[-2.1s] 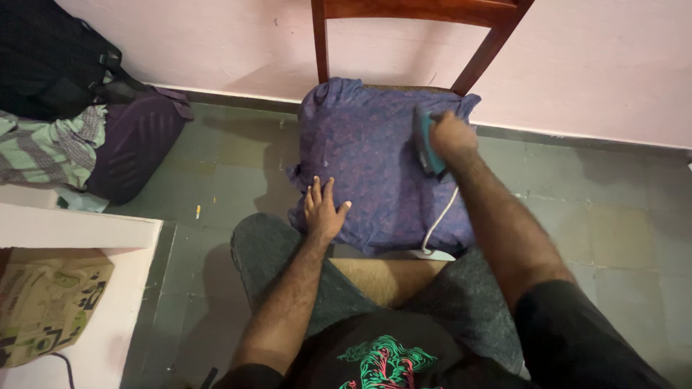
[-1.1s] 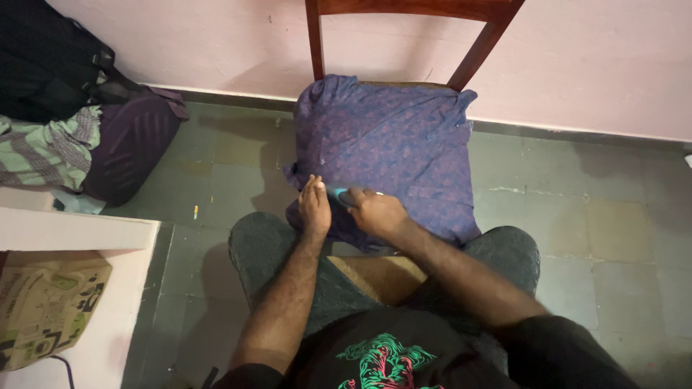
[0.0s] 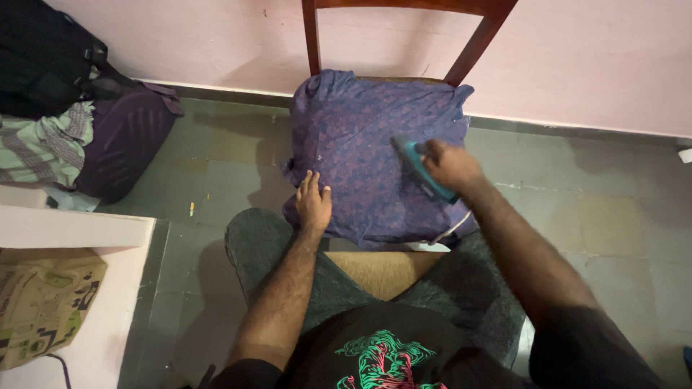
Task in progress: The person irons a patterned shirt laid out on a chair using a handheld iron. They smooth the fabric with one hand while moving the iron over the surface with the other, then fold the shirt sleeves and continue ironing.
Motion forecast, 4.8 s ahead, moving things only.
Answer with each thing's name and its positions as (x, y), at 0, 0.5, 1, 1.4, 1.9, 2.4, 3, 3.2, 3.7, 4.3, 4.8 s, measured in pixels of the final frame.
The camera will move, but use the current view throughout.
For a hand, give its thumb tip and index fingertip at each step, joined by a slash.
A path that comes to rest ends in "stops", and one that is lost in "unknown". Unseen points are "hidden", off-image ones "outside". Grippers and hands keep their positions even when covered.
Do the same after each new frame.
teal electric iron: (424, 170) (390, 222) (391, 211) (432, 162) (390, 188) (364, 210) (410, 138) (410, 137) (357, 182) (352, 190) (417, 132)
left hand: (328, 189)/(315, 173) (325, 185)/(321, 181) (334, 189)/(335, 202) (324, 190)/(326, 202) (314, 187)/(314, 197) (298, 182)/(304, 187) (317, 189)/(304, 187) (315, 191)/(306, 188) (293, 180)/(297, 188) (309, 179)/(300, 172) (333, 192)/(306, 170)
right hand: (425, 158)/(428, 146) (385, 240)/(370, 223) (396, 219)/(387, 199) (430, 150)/(438, 133) (389, 186)/(388, 167) (360, 217)/(358, 198) (409, 122)/(417, 108) (407, 122)/(415, 108) (352, 188)/(354, 171) (346, 193)/(346, 180) (419, 111)/(434, 106)

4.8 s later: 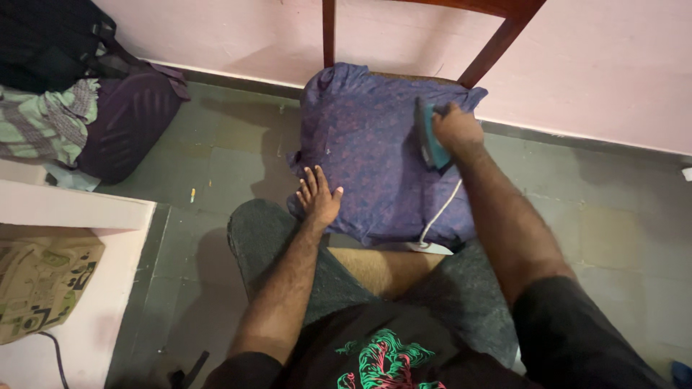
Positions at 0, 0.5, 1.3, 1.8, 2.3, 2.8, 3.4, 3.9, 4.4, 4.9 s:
teal electric iron: (432, 136) (413, 149) (355, 198) (423, 143) (411, 154) (363, 205) (396, 164) (393, 163) (361, 212) (380, 152)
left hand: (342, 190)/(315, 166) (344, 190)/(312, 167) (305, 175)/(303, 169) (359, 208)/(328, 167) (346, 188)/(330, 169) (319, 178)/(309, 165) (349, 198)/(322, 168) (336, 185)/(322, 167) (330, 182)/(322, 168) (335, 191)/(329, 170)
right hand: (437, 114)/(451, 110) (412, 131)/(419, 124) (353, 200)/(356, 189) (426, 122)/(442, 118) (407, 139)/(418, 134) (357, 211)/(368, 196) (395, 147)/(408, 144) (399, 146)/(406, 138) (356, 200)/(364, 185) (386, 132)/(394, 128)

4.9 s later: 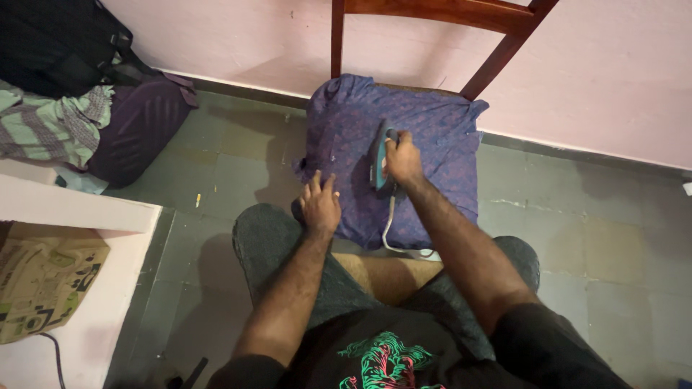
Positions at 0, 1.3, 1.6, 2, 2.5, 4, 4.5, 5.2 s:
teal electric iron: (383, 159) (354, 199) (357, 220) (357, 212) (338, 183) (360, 192) (369, 210) (368, 170)
left hand: (338, 195)/(332, 175) (330, 206)/(320, 185) (335, 227)/(316, 183) (335, 229)/(316, 183) (337, 228)/(314, 182) (334, 229)/(315, 185) (334, 229)/(314, 185) (360, 215)/(339, 170)
right hand: (389, 139)/(396, 135) (353, 195)/(353, 180) (353, 231)/(354, 209) (352, 229)/(353, 204) (334, 172)/(339, 158) (362, 185)/(362, 171) (370, 214)/(370, 194) (367, 155)/(372, 142)

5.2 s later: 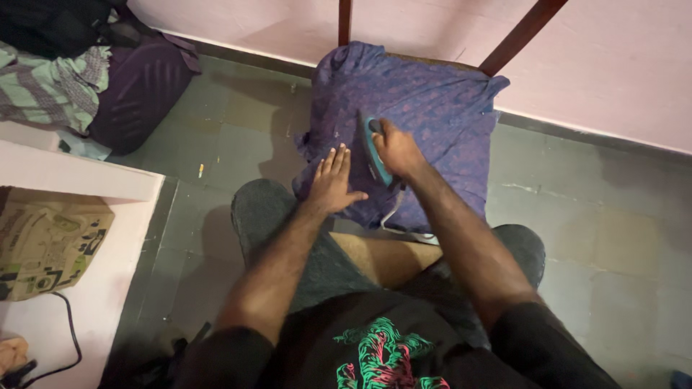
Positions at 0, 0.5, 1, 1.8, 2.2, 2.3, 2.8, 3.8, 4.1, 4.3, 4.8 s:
teal electric iron: (376, 150) (391, 190) (393, 138) (410, 179) (410, 160) (411, 145) (418, 137) (446, 144) (446, 151) (455, 145) (479, 133)
left hand: (365, 198)/(345, 149) (364, 206)/(344, 152) (365, 206)/(344, 153) (370, 197)/(346, 152) (378, 199)/(361, 152) stops
right hand: (376, 134)/(381, 121) (392, 188)/(396, 165) (398, 119)/(407, 112) (415, 168)/(422, 154) (418, 145)/(424, 134) (421, 128)/(427, 121) (425, 116)/(428, 110) (453, 128)/(457, 116) (449, 139)/(452, 122) (458, 133)/(463, 115) (484, 118)/(494, 103)

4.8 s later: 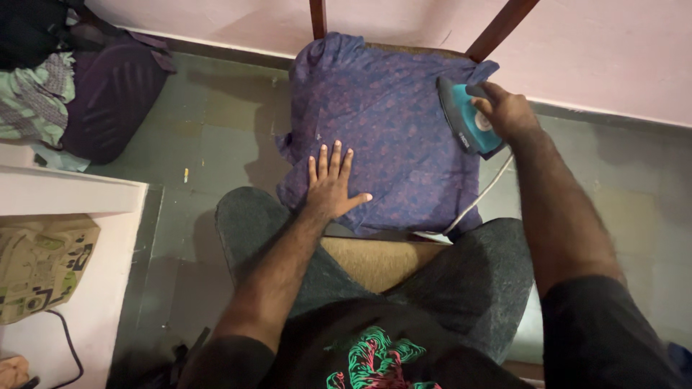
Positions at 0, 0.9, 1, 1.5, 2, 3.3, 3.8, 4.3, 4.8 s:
teal electric iron: (469, 117) (475, 116) (453, 128) (418, 133) (454, 107) (396, 163) (426, 144) (452, 128) (468, 123)
right hand: (473, 102)/(483, 84) (482, 103)/(492, 89) (460, 114)/(468, 102) (418, 121)/(429, 109) (462, 92)/(473, 83) (415, 151)/(424, 131) (443, 133)/(456, 116) (480, 110)/(491, 101) (504, 101)/(505, 97)

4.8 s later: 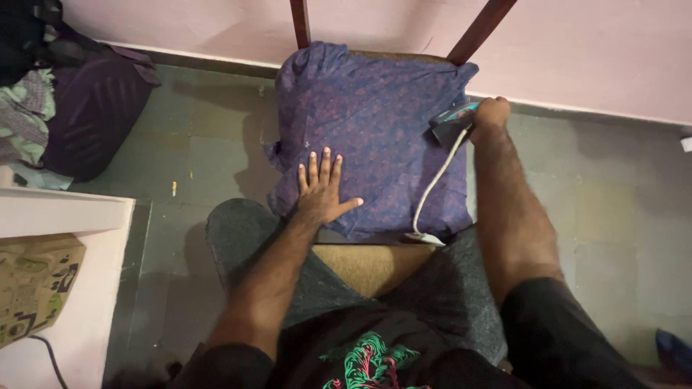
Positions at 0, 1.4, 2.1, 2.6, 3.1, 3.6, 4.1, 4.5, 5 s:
teal electric iron: (454, 122) (416, 104) (392, 125) (417, 138) (453, 122) (508, 130) (384, 170) (343, 179) (405, 123)
left hand: (361, 202)/(336, 156) (361, 203)/(336, 157) (361, 200)/(336, 154) (362, 200)/(336, 154) (362, 202)/(337, 157) (360, 201)/(337, 154) (320, 172)/(310, 152) (320, 175)/(306, 155) (347, 203)/(311, 159)
right hand: (488, 99)/(489, 95) (440, 75)/(451, 61) (409, 107)/(427, 95) (439, 118)/(456, 108) (486, 102)/(491, 93) (544, 111)/(556, 98) (388, 165)/(403, 130) (351, 182)/(347, 154) (412, 111)/(412, 95)

